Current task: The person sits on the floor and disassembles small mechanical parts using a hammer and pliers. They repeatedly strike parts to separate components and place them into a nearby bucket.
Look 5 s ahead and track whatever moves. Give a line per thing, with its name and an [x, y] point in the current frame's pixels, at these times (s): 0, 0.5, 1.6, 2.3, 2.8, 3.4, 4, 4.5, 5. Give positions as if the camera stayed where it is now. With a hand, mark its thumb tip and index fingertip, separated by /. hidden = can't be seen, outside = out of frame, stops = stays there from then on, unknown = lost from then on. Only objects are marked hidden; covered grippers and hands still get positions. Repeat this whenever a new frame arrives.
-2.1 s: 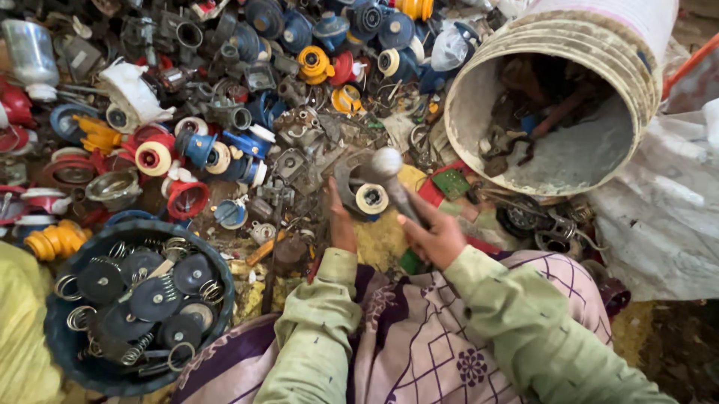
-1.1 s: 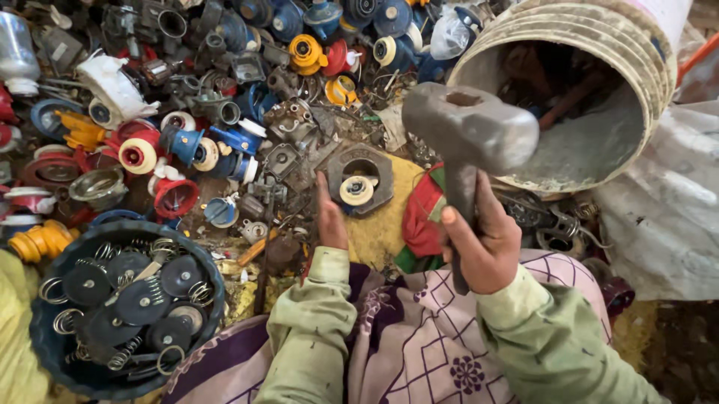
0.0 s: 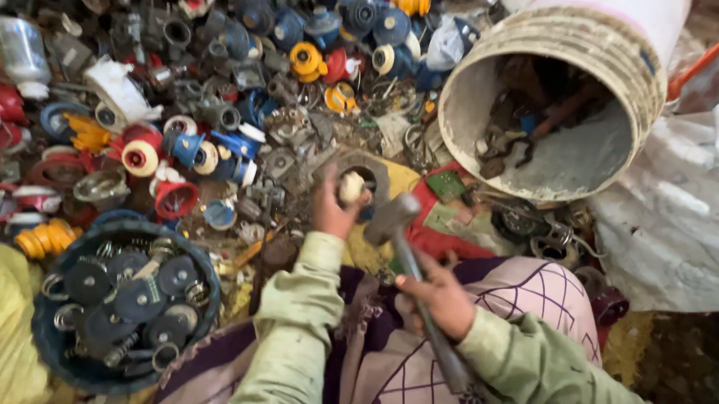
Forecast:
steel hammer: [407, 260] [404, 311] stops
blue plastic valve body: [364, 204] [364, 204] [364, 204] [364, 204] [364, 204] [364, 204] [332, 209] [317, 233] [317, 233]
cream plastic ring cap: [351, 187] [338, 232] hidden hidden hidden hidden hidden hidden hidden
metal coil spring: hidden [360, 195] [360, 195] [357, 197] [351, 201] [272, 217] [270, 206] [278, 227] [287, 231]
left hand: [365, 195]/[333, 165] [292, 219]/[339, 205] [317, 294]/[332, 289] [377, 205]/[350, 184] [361, 207]/[339, 183] [262, 225]/[261, 218] [260, 213]/[265, 207] [270, 213]/[278, 209] [336, 230]/[326, 222]
right hand: [404, 285]/[405, 252] [375, 273]/[383, 228] [390, 192]/[424, 127] [394, 204]/[395, 162] [382, 219]/[383, 183] [370, 231]/[377, 189] [357, 223]/[345, 189] [358, 221]/[340, 208] [381, 232]/[386, 226]

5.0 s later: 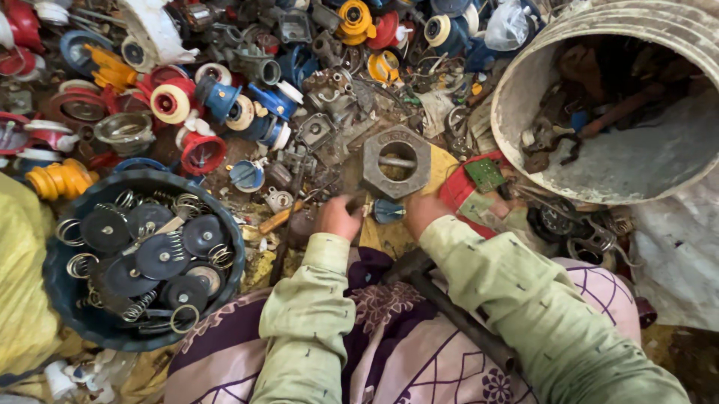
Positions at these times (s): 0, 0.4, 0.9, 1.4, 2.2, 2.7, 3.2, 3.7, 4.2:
blue plastic valve body: [386, 211] [383, 214] [407, 168] [388, 170] [392, 180] [523, 225] outside outside [541, 343]
metal coil spring: [323, 201] [332, 205] [342, 211] [334, 210] [332, 213] [343, 247] [354, 264] [365, 282] [376, 300]
left hand: [364, 208]/[353, 198] [354, 199]/[355, 208] [339, 176]/[351, 183] [332, 180]/[338, 182] [330, 185]/[336, 189] [340, 207]/[347, 210] [447, 290]/[394, 231] [458, 296]/[403, 247] [360, 252]/[356, 238]
right hand: [407, 215]/[412, 209] [389, 233]/[391, 214] [409, 178]/[401, 169] [393, 191]/[388, 167] [388, 189]/[387, 165] [437, 191]/[417, 177] [441, 255]/[445, 220] [442, 250]/[420, 225] [435, 229]/[422, 209]

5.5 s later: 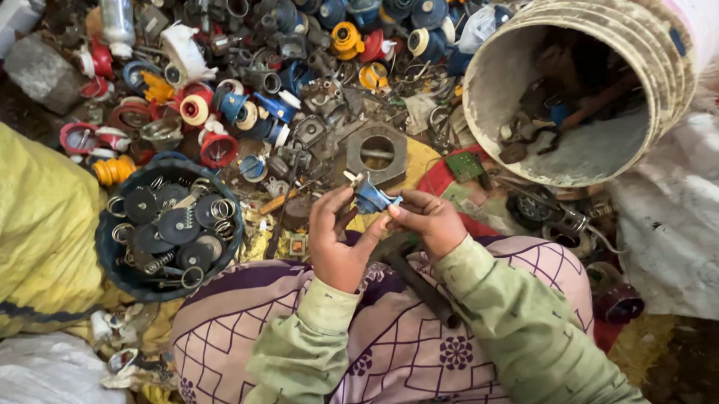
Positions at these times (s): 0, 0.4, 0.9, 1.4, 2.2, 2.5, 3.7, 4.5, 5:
blue plastic valve body: [372, 198] [368, 200] [366, 197] [363, 200] [376, 198] [386, 203] [374, 166] [372, 196] [363, 204]
left hand: [381, 218]/[349, 188] [373, 217]/[351, 195] [364, 217]/[345, 203] [346, 216]/[345, 216] [349, 226]/[346, 222] [353, 229]/[350, 223] [313, 224]/[319, 218] [320, 221]/[324, 216] [324, 225]/[326, 219]
right hand: [395, 209]/[388, 196] [391, 213]/[385, 197] [384, 216]/[383, 193] [381, 218]/[383, 194] [404, 205]/[388, 212] [416, 211]/[408, 220] [389, 178]/[386, 161] [397, 210]/[388, 202] [387, 215]/[383, 197]

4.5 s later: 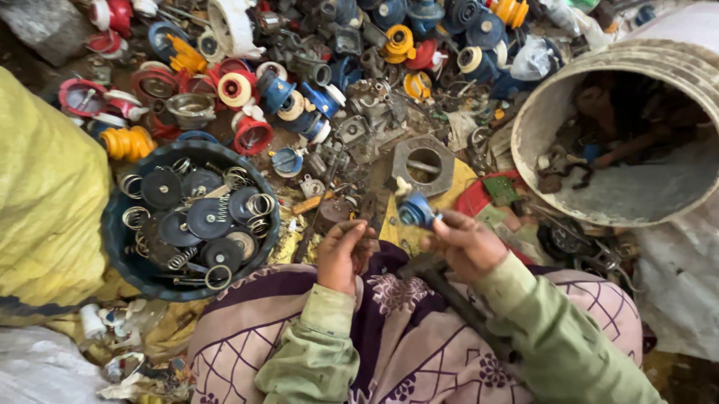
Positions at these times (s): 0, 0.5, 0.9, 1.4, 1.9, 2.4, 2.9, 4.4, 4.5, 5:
blue plastic valve body: [416, 210] [414, 219] [454, 186] [452, 183] [445, 187] [448, 176] [438, 181] [428, 190] [427, 190] [420, 185]
small blue plastic fragment: hidden hidden hidden hidden hidden hidden hidden hidden [313, 187] [296, 209]
left hand: [358, 229]/[360, 224] [367, 234]/[367, 227] [362, 236]/[359, 233] [384, 226]/[381, 220] [388, 248]/[388, 242] [362, 198]/[358, 192] [316, 183]/[313, 182] [319, 182]/[316, 173] [306, 180]/[310, 168] [275, 190]/[290, 185]
right hand: [443, 228]/[430, 217] [441, 233]/[435, 214] [468, 209]/[481, 184] [466, 203]/[470, 185] [461, 208]/[463, 189] [464, 194]/[465, 180] [455, 201]/[457, 185] [445, 208]/[445, 194] [441, 208]/[442, 194] [433, 199]/[436, 188]

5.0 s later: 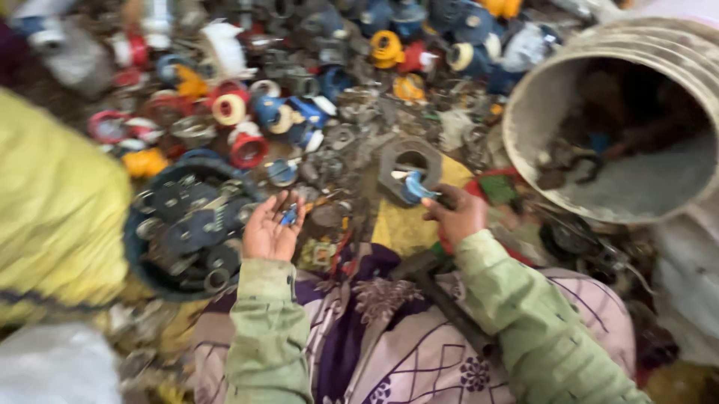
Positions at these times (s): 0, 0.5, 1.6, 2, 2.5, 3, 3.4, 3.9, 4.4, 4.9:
blue plastic valve body: [415, 186] [410, 182] [427, 168] [429, 173] [407, 184] [417, 173] [420, 174] [435, 191] [437, 194] [441, 215]
red-handled pliers: [351, 233] [351, 233] [351, 233] [358, 225] [357, 222] [273, 195] [343, 308] [456, 334] [466, 347] [459, 357]
left hand: [268, 199]/[282, 194] outside [361, 247]/[345, 246] [359, 246]/[346, 236] [345, 236]/[343, 240] [283, 203]/[281, 200] [314, 315]/[318, 295] [386, 347]/[399, 319] [389, 369]/[407, 337] [387, 385]/[406, 349]
right hand: [427, 200]/[432, 189] [423, 196]/[430, 185] [432, 190]/[447, 173] [432, 189]/[447, 170] [431, 202]/[428, 184] [439, 196]/[431, 173] [443, 194]/[435, 168] [457, 209]/[439, 177] [459, 211]/[439, 179] [460, 227]/[428, 185]

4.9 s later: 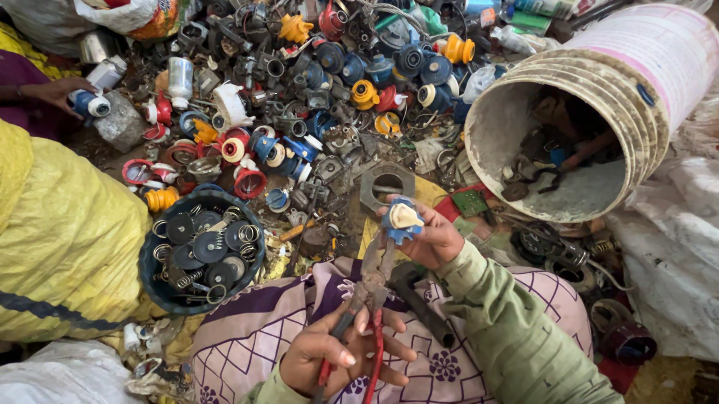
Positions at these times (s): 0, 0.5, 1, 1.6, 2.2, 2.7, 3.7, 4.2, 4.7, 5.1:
blue plastic valve body: [402, 221] [398, 231] [368, 232] [371, 226] [364, 232] [364, 232] [352, 204] [348, 225] [363, 248] hidden
red-handled pliers: [368, 297] [365, 306] [352, 303] [352, 308] [349, 303] [345, 297] [351, 246] [358, 239] [325, 234] [323, 237]
left hand: [344, 360]/[361, 328] [348, 329]/[375, 322] [360, 331]/[368, 318] [358, 383]/[363, 323] [359, 355]/[358, 325] [347, 314]/[347, 310] [371, 258]/[361, 265] [372, 248]/[362, 266] [335, 245]/[336, 259] [332, 242]/[337, 251]
right hand: [417, 229]/[391, 198] [416, 238]/[370, 204] [398, 215]/[367, 210] [390, 218]/[371, 211] [384, 224]/[365, 218] [381, 225]/[368, 221] [400, 297]/[395, 290] [403, 297]/[392, 293] [388, 261]/[391, 254] [368, 265]/[354, 249]

